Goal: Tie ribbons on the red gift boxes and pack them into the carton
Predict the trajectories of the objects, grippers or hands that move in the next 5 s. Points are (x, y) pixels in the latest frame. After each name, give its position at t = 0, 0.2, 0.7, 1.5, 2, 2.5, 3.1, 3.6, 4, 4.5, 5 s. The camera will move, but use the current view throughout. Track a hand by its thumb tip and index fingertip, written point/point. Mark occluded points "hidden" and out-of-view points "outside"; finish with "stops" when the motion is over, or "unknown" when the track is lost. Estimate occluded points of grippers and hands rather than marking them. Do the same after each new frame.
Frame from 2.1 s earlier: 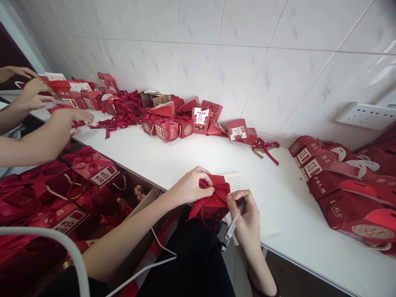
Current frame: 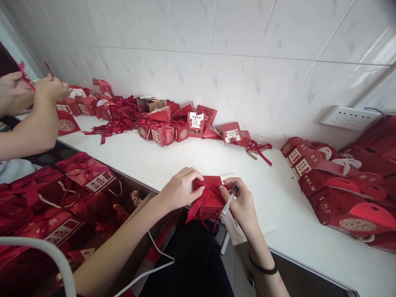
clear pen with black grip: (228, 203) (227, 203) (227, 203) (226, 204) (226, 204) (227, 204) (227, 205) (227, 204) (228, 204) (234, 201) (239, 199)
left hand: (199, 184)/(202, 184) (199, 183)/(202, 184) (199, 183)/(204, 180) (198, 178)/(200, 180) (200, 180)/(202, 182) (200, 180)/(201, 182) (197, 184)/(203, 184) (199, 180)/(198, 184) (198, 183)/(196, 189) (205, 185)/(195, 193) (201, 178)/(191, 190)

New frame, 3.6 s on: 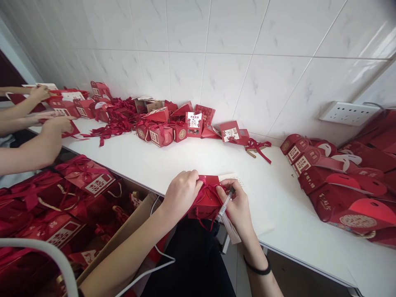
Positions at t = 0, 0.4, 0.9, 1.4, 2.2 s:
clear pen with black grip: (225, 203) (226, 203) (232, 200) (237, 197) (240, 201)
left hand: (197, 180)/(197, 184) (196, 183)/(194, 189) (203, 185)/(193, 193) (199, 178)/(189, 190) (197, 178)/(188, 190)
right hand: (219, 186)/(220, 186) (218, 186)/(220, 186) (219, 184)/(221, 183) (220, 184)/(223, 184) (223, 183)/(232, 189)

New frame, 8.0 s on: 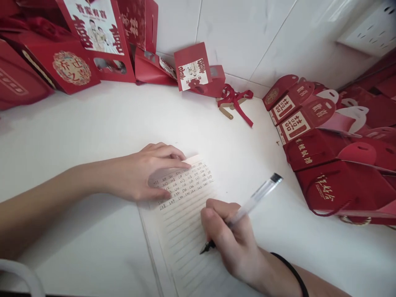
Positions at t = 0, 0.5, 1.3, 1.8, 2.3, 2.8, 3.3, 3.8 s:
clear pen with black grip: (243, 212) (246, 245) (240, 227) (244, 204) (235, 203) (234, 202) (235, 201) (241, 190)
lined notepad with handwritten numbers: (186, 231) (189, 234) (192, 234) (188, 234) (185, 234) (181, 235) (175, 235) (174, 239)
left hand: (172, 195)/(189, 170) (161, 205)/(184, 175) (165, 200)/(186, 176) (171, 189)/(182, 174) (166, 197)/(187, 172) (171, 188)/(187, 173) (171, 178)/(185, 171) (168, 191)/(185, 172)
right hand: (202, 207)/(219, 237) (170, 247)/(182, 248) (167, 207)/(183, 225) (174, 196)/(192, 218) (175, 199)/(187, 222) (176, 199)/(188, 220) (179, 198)/(190, 220) (184, 188)/(200, 208)

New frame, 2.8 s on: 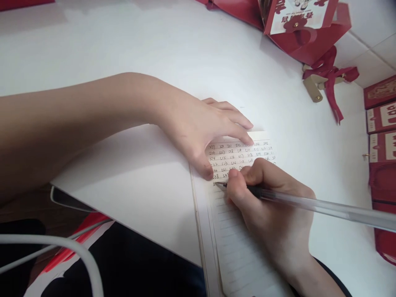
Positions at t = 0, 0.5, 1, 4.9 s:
clear pen with black grip: (306, 204) (307, 203) (329, 195) (314, 191)
lined notepad with handwritten numbers: (240, 214) (240, 214) (240, 217) (233, 204)
left hand: (232, 156)/(242, 146) (237, 144)/(244, 144) (227, 158)/(240, 144) (199, 86)/(206, 93)
right hand: (235, 172)/(248, 201) (239, 171)/(250, 202) (258, 163)/(271, 194) unknown

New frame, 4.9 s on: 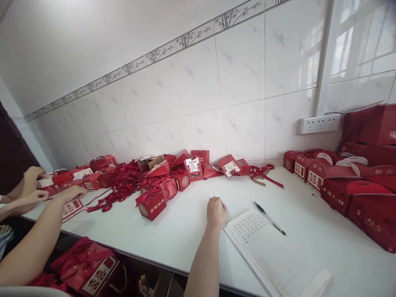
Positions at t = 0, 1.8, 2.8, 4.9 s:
red gift box with ribbon bow and gold lettering: (152, 202) (157, 201) (212, 246) (224, 245)
left hand: (220, 205)/(223, 206) (150, 203)/(130, 196) (188, 230)/(189, 242) (204, 235)/(207, 234)

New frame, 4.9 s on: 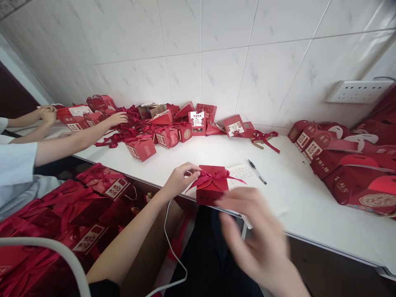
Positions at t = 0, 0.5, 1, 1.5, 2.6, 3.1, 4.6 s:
left hand: (200, 173)/(202, 173) (201, 171)/(200, 170) (202, 175)/(201, 173) (204, 176)/(203, 177) (201, 180)/(202, 180) (205, 178)/(201, 181) (212, 178)/(209, 176)
right hand: (211, 208)/(203, 202) (201, 195)/(193, 193) (207, 198)/(201, 197) (206, 199)/(201, 200) (208, 199)/(202, 200) (208, 198)/(202, 199) (215, 210)/(208, 210)

